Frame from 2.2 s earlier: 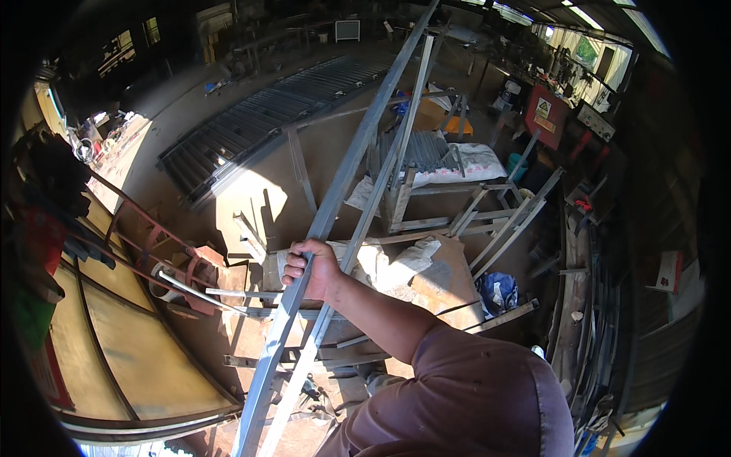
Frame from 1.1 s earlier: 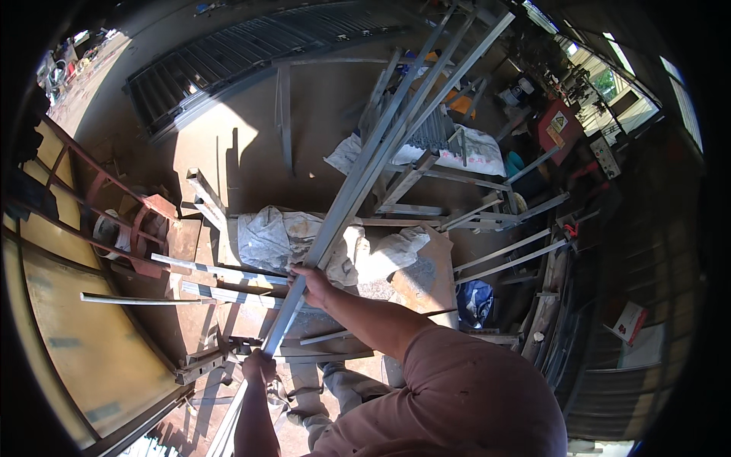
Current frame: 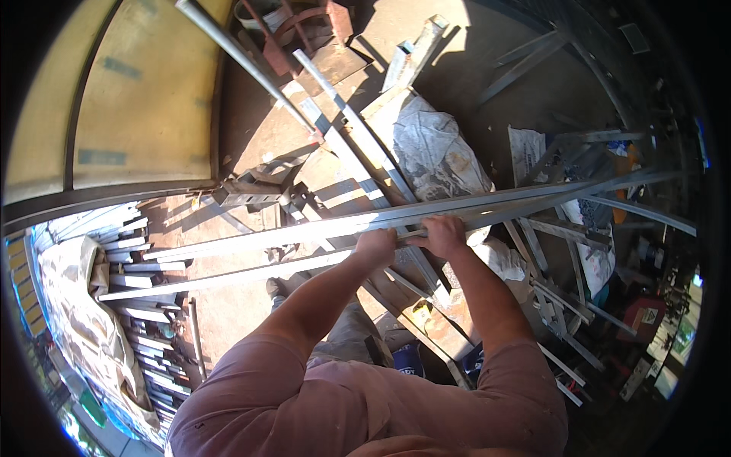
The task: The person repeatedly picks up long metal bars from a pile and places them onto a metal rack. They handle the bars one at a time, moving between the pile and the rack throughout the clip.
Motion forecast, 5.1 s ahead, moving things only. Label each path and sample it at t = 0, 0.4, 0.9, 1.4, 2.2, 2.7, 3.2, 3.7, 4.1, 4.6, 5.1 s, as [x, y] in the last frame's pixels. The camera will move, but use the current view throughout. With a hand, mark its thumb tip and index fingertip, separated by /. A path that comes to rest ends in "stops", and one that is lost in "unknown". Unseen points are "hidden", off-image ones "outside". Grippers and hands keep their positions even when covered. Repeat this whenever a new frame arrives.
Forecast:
long galvanized square metal bar: [402, 241] [372, 246] [388, 224] [385, 215] [335, 194] [335, 194] hidden hidden hidden hidden hidden
left hand: [386, 248]/[385, 240] [334, 258]/[332, 257] [364, 249]/[363, 229] [253, 376]/[244, 370] [263, 373]/[257, 367] [237, 394]/[236, 393] [202, 387]/[206, 387] [152, 338]/[156, 337] [145, 300]/[149, 299] [149, 285]/[154, 279] [129, 282]/[136, 276]
right hand: [409, 244]/[425, 228] [468, 229]/[470, 209] [479, 212]/[471, 200] [509, 180]/[508, 174] [391, 291]/[397, 278] [300, 323]/[310, 316] [207, 275]/[218, 270] [139, 237]/[151, 237] [141, 240]/[151, 242] [119, 240]/[122, 236] [124, 231]/[123, 228]

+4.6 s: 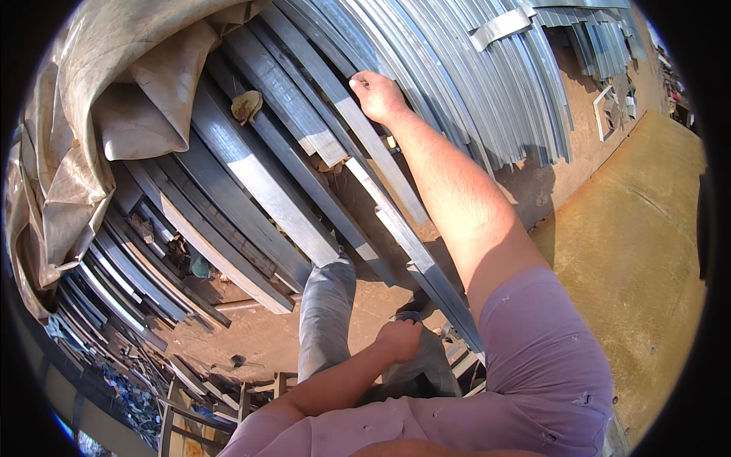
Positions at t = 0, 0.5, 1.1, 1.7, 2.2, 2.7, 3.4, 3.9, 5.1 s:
long galvanized square metal bar: [340, 34] [314, 26] [317, 27] [314, 21] [342, 28] [393, 122] [517, 377] [524, 416] [539, 437]
left hand: [420, 348]/[417, 331] [427, 350]/[423, 326] [426, 351]/[421, 325] [419, 337]/[421, 325] [425, 339]/[423, 322] [401, 316]/[393, 298] [433, 296]/[436, 270] [513, 413]/[516, 400] [523, 406]/[526, 398]
right hand: [352, 84]/[358, 80] [350, 61]/[350, 48] [349, 60]/[353, 48] [352, 58]/[356, 51] [381, 91]/[388, 88] [498, 350]/[503, 336] [499, 408]/[501, 400] [516, 443]/[516, 438] [541, 434]/[537, 435]

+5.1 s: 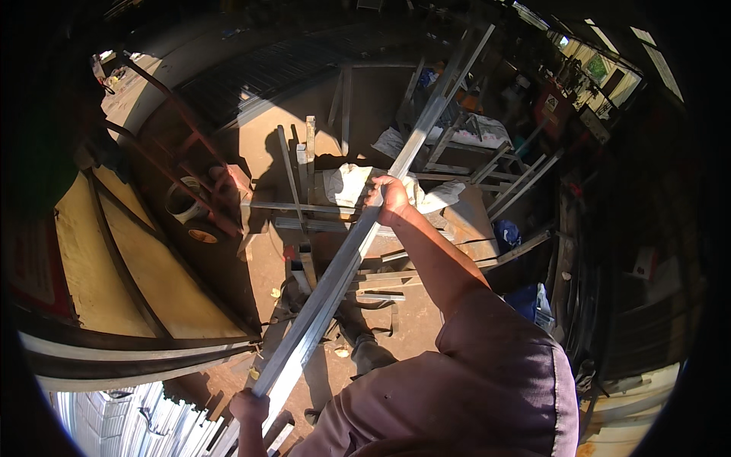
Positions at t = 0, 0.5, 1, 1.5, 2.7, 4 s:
long galvanized square metal bar: [288, 345] [306, 315] [321, 276] [359, 111] [380, 168] [379, 213]
left hand: [263, 398]/[256, 397] [292, 370]/[274, 360] [236, 439]/[223, 440] [319, 232]/[294, 232] [292, 334]/[278, 333] [322, 347]/[310, 349]
right hand: [378, 176]/[381, 186] [328, 254]/[330, 268] [340, 232]/[340, 242] [356, 144]/[340, 148] [403, 118]/[402, 122] [391, 168]/[394, 172]

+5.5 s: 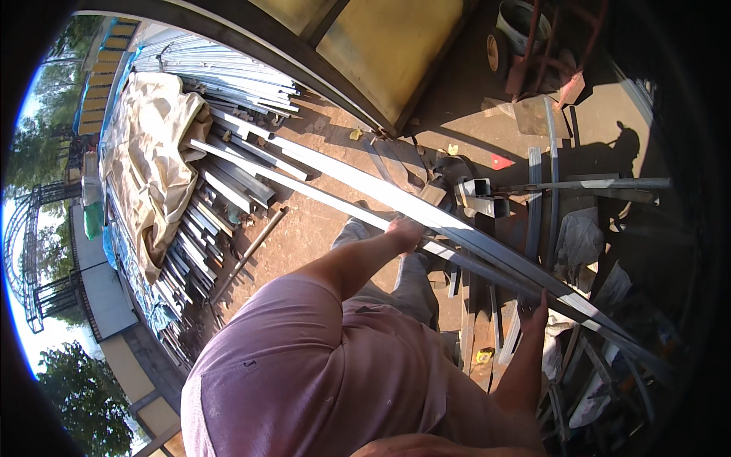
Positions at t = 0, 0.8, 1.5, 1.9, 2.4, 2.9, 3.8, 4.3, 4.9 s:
long galvanized square metal bar: [455, 257] [427, 204] [424, 196] [424, 196] hidden hidden hidden hidden hidden
long galvanized square metal bar: hidden hidden hidden hidden hidden hidden [249, 108] [220, 101] [213, 102]
left hand: [402, 247]/[411, 238] [277, 285]/[269, 275] [285, 281]/[283, 274] [249, 293]/[247, 293] [232, 226]/[233, 227] [242, 126]/[245, 136] [266, 107]/[269, 112] [243, 107]/[244, 107] [233, 107]/[244, 104]
right hand: [545, 289]/[536, 289] [530, 250]/[522, 253] [471, 264]/[470, 274] [370, 233]/[378, 239] [317, 165]/[323, 170] [311, 164]/[317, 171] [318, 183]/[321, 186] [294, 153]/[297, 155] [228, 93]/[236, 98]

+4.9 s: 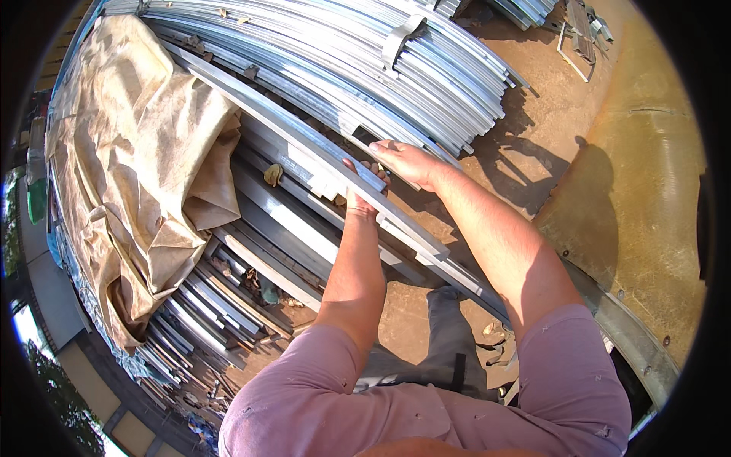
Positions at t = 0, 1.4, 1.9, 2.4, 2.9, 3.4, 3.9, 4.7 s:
long galvanized square metal bar: [280, 128] [298, 159] [450, 333] [576, 400] [572, 418] [622, 417] [622, 421] [579, 387]
left hand: [339, 160]/[367, 163] [312, 228]/[288, 199] [326, 239]/[329, 222] [557, 404]/[575, 385] [320, 221]/[339, 188] [599, 396]/[613, 382] [575, 356]/[582, 337] [560, 370]/[562, 360]
right hand: [372, 150]/[370, 157] [494, 340]/[504, 326] [575, 424]/[589, 423] [597, 403]/[593, 394] outside/[597, 456] [625, 412]/[625, 397] [629, 436]/[631, 429] [613, 445]/[614, 440]

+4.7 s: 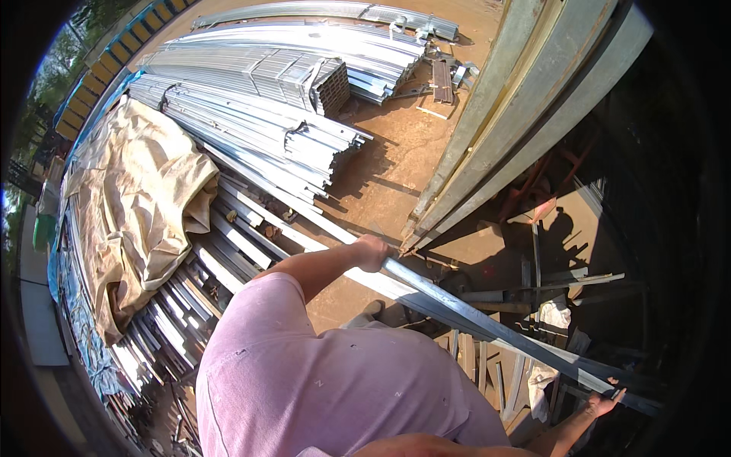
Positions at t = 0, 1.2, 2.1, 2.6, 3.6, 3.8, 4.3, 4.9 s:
long galvanized square metal bar: [436, 294] [523, 368] [562, 383] [585, 377] [543, 353] [531, 353] [510, 341] [480, 343]
left hand: [378, 264]/[382, 260] [339, 284]/[340, 269] [447, 306]/[446, 292] [474, 307]/[473, 294] [423, 299]/[421, 288] [398, 300]/[394, 291] [402, 316]/[401, 308] [382, 324]/[393, 311]
right hand: [624, 386]/[619, 380] [558, 369]/[556, 372] [595, 382]/[593, 383] [620, 381]/[618, 383] [573, 349]/[569, 351] [563, 349]/[558, 351] [536, 337]/[528, 334] [544, 351]/[536, 351]

